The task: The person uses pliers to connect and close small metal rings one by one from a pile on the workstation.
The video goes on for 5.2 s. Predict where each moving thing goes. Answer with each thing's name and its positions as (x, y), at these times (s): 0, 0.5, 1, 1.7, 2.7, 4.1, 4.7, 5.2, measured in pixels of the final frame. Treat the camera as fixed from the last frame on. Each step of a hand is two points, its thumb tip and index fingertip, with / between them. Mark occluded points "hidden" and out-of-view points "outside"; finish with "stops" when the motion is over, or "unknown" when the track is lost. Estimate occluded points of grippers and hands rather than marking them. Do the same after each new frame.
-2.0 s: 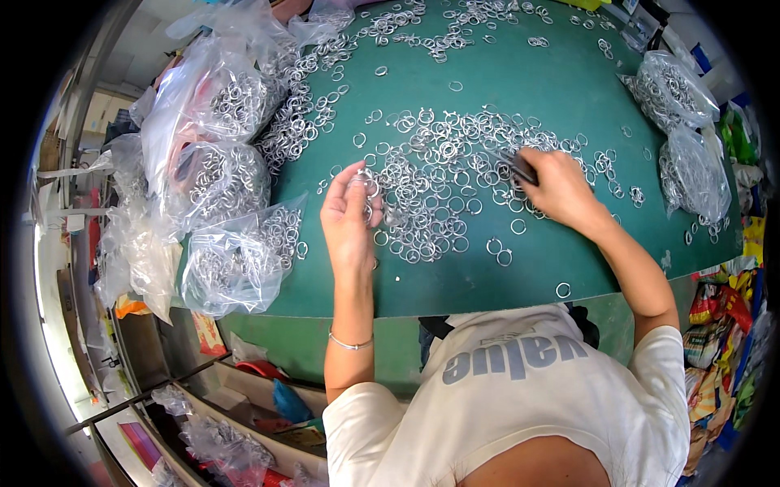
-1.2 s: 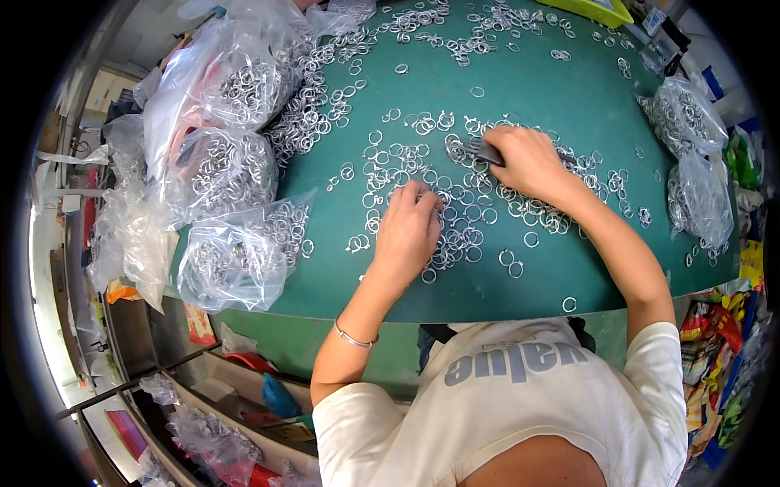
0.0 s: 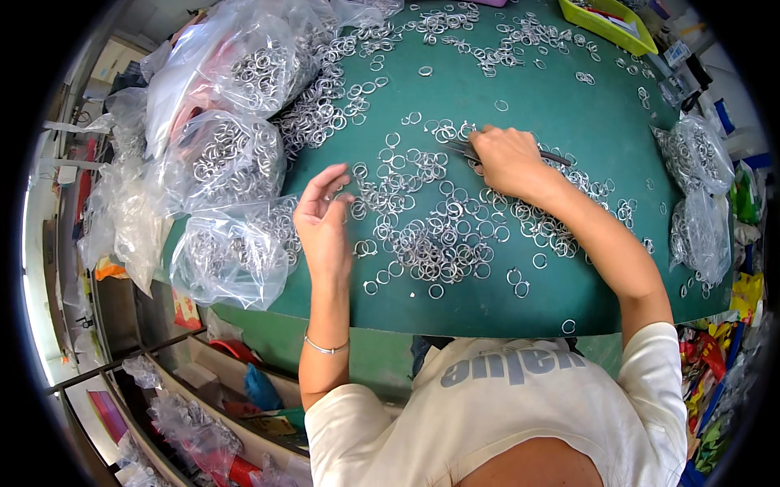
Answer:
green-handled pliers: (492, 153) (550, 175) (584, 193) (592, 203) (595, 205) (588, 216) stops
linked cluster of silver rings: hidden (502, 181) (545, 182) (541, 193) (539, 195) (548, 200) (550, 197) (549, 193)
left hand: (348, 199)/(344, 168) (489, 207)/(478, 160) (530, 192)/(537, 173) (530, 187)/(534, 175) (530, 202)/(539, 184) (537, 198)/(541, 190) stops
right hand: (481, 162)/(483, 151) (511, 177)/(520, 174) (555, 189)/(566, 179) (567, 185)/(567, 184) (570, 187)/(571, 193) (561, 201)/(562, 201) (567, 190)/(567, 194) (564, 195)/(567, 198)

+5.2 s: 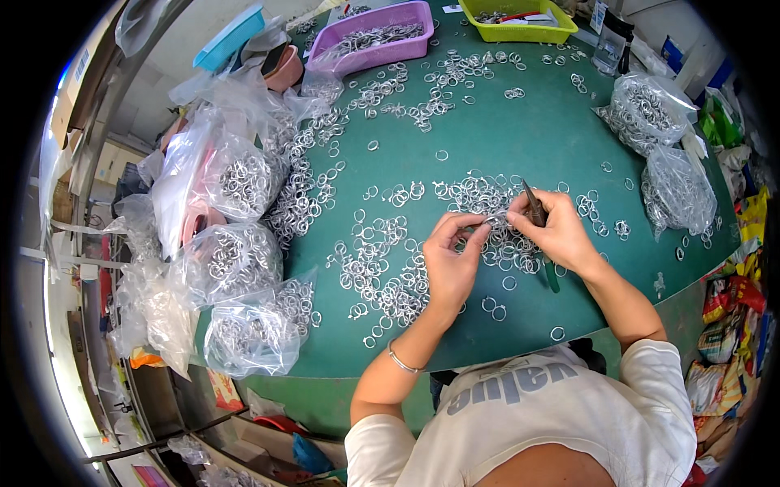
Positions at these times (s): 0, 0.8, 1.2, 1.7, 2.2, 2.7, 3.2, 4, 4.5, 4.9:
green-handled pliers: (540, 224) (532, 235) (546, 226) (529, 234) (524, 240) (520, 242) (513, 231) stops
linked cluster of silver rings: (496, 220) (499, 226) (507, 218) (494, 231) (500, 244) (504, 246) (497, 238) (486, 231) (496, 238) (499, 238)
left hand: (488, 230)/(484, 216) (477, 220)/(484, 219) (490, 226)/(472, 198) (479, 219)/(493, 220) (492, 229)/(503, 250) (499, 236)/(509, 249) (496, 242)/(497, 217) (494, 239)/(495, 225) (501, 249)/(501, 223) (501, 250)/(502, 225)
right hand: (510, 217)/(515, 218) (503, 240)/(513, 232) (512, 221)/(517, 221) (511, 243)/(516, 220) (511, 243)/(514, 225) (511, 249)/(515, 228) (504, 242)/(508, 222) (505, 243)/(511, 221) (510, 242)/(510, 228) (516, 236)/(510, 224)

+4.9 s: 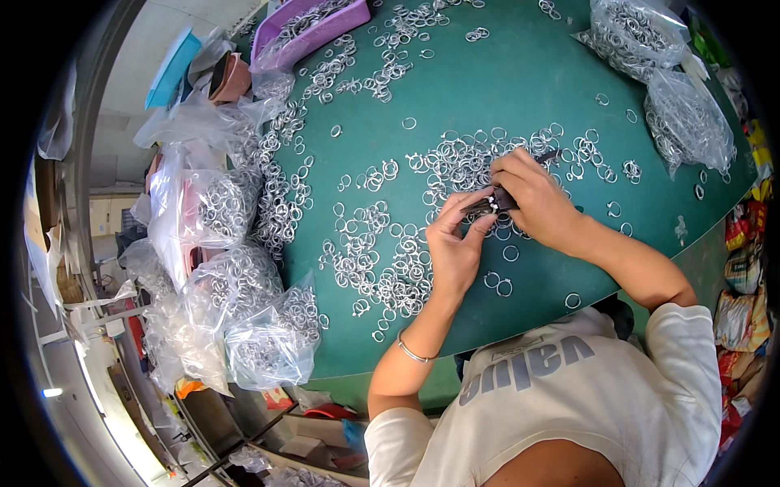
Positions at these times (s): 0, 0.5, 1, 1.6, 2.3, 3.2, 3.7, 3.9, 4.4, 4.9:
green-handled pliers: (507, 197) (511, 206) (511, 202) (517, 203) (524, 211) (535, 197) (533, 201) (529, 203) (536, 198) (535, 200)
linked cluster of silver rings: (490, 205) (494, 210) (494, 206) (466, 196) (478, 211) (482, 207) (484, 205) (483, 200) (489, 198) (498, 207)
left hand: (494, 218)/(490, 190) (500, 221)/(494, 195) (493, 214)/(487, 191) (461, 203)/(480, 192) (461, 221)/(470, 215) (493, 221)/(492, 204) (471, 209)/(471, 201) (471, 207)/(472, 201) (497, 213)/(488, 192) (493, 218)/(488, 215)
right hand: (510, 197)/(501, 186) (505, 199)/(515, 195) (500, 198)/(515, 194) (483, 204)/(480, 213) (492, 207)/(499, 201) (495, 199)/(499, 203) (492, 213)/(484, 202) (493, 211)/(489, 197) (496, 193)/(500, 198) (496, 191)/(501, 197)

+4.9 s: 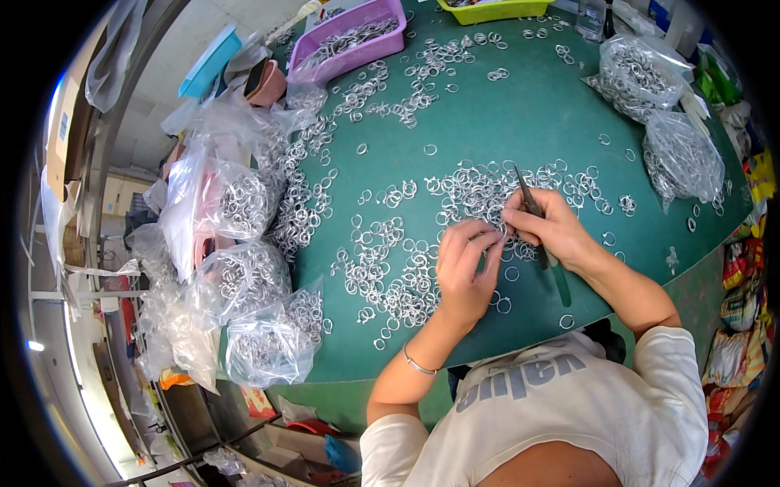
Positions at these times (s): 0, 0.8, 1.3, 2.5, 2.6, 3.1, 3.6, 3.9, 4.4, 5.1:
green-handled pliers: (537, 224) (535, 223) (528, 226) (536, 226) (537, 226) (521, 233) (518, 231) (515, 236) (508, 233) (508, 232)
linked cluster of silver rings: (505, 228) (491, 227) (486, 218) (497, 227) (495, 221) (486, 224) (502, 227) (498, 229) (496, 232) (490, 231)
left hand: (499, 239)/(495, 234) (473, 222)/(479, 218) (473, 222)/(482, 220) (495, 234)/(489, 213) (493, 231)/(487, 209) (482, 225)/(483, 205) (493, 231)/(497, 212) (497, 237)/(493, 213) (497, 242)/(492, 224) (496, 239)/(490, 226)
right hand: (504, 214)/(508, 220) (500, 219)/(501, 218) (493, 228)/(497, 225) (501, 216)/(507, 225) (501, 220)/(507, 222) (521, 240)/(517, 222) (518, 242)/(513, 221) (512, 244)/(509, 224) (506, 244)/(498, 220) (503, 240)/(515, 223)

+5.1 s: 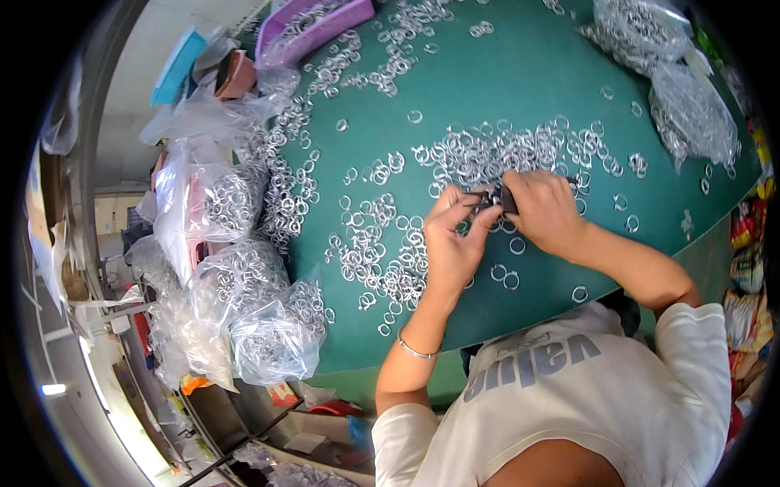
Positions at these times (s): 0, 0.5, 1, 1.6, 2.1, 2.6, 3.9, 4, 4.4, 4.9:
green-handled pliers: (509, 200) (522, 211) (515, 205) (524, 192) (521, 179) (516, 184) (529, 182) (529, 182) (523, 193) (523, 205)
linked cluster of silver rings: (489, 201) (502, 210) (495, 206) (463, 187) (473, 191) (476, 192) (483, 196) (481, 199) hidden hidden
left hand: (496, 210)/(489, 196) (503, 219)/(496, 206) (508, 221)/(497, 209) (475, 200)/(470, 177) (469, 196)/(473, 177) (474, 199)/(475, 189) (474, 203)/(472, 198) (474, 205)/(473, 200) (486, 214)/(482, 208) (480, 220)/(482, 215)
right hand: (505, 209)/(516, 189) (508, 206)/(521, 192) (514, 200)/(522, 195) (527, 193)/(534, 186) (487, 192)/(481, 184) (488, 200)/(484, 199) (496, 186)/(496, 186) (498, 184)/(500, 186) (501, 193)/(509, 186) (514, 202)/(506, 187)

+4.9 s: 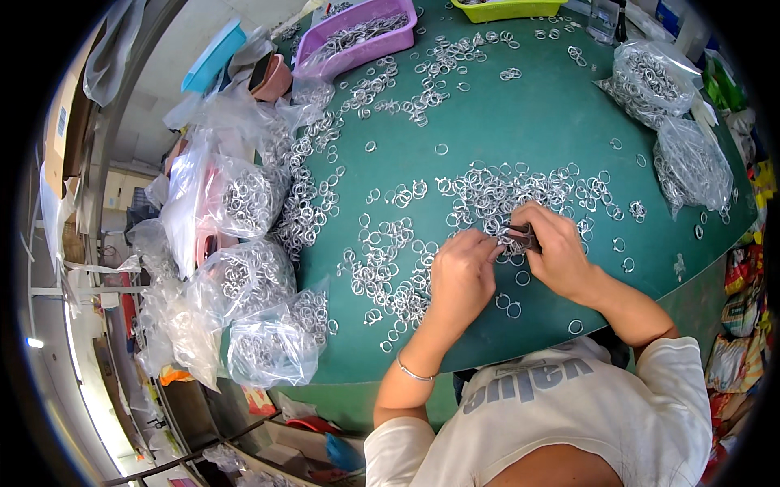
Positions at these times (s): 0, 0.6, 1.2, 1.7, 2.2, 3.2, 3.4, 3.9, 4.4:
green-handled pliers: (533, 240) (544, 233) (546, 224) (544, 232) (544, 238) (541, 241) (537, 248) (547, 241) (552, 237)
linked cluster of silver rings: hidden hidden (513, 232) (515, 240) (514, 242) (509, 247) (504, 250) (510, 242) (501, 233)
left hand: (493, 250)/(495, 245) (490, 247)/(492, 239) (495, 245)/(499, 237) (485, 250)/(491, 244) (483, 249)/(495, 234) (493, 265)/(497, 251) (494, 273)/(496, 261) (512, 256)/(508, 218) (491, 241)/(489, 211)
right hand: (524, 237)/(519, 222) (514, 228)/(522, 226) (521, 217)/(522, 225) (514, 229)/(515, 233) (518, 234)/(517, 242) (507, 234)/(515, 238) (506, 240)/(518, 246) (512, 229)/(513, 235) (518, 229)/(510, 224)

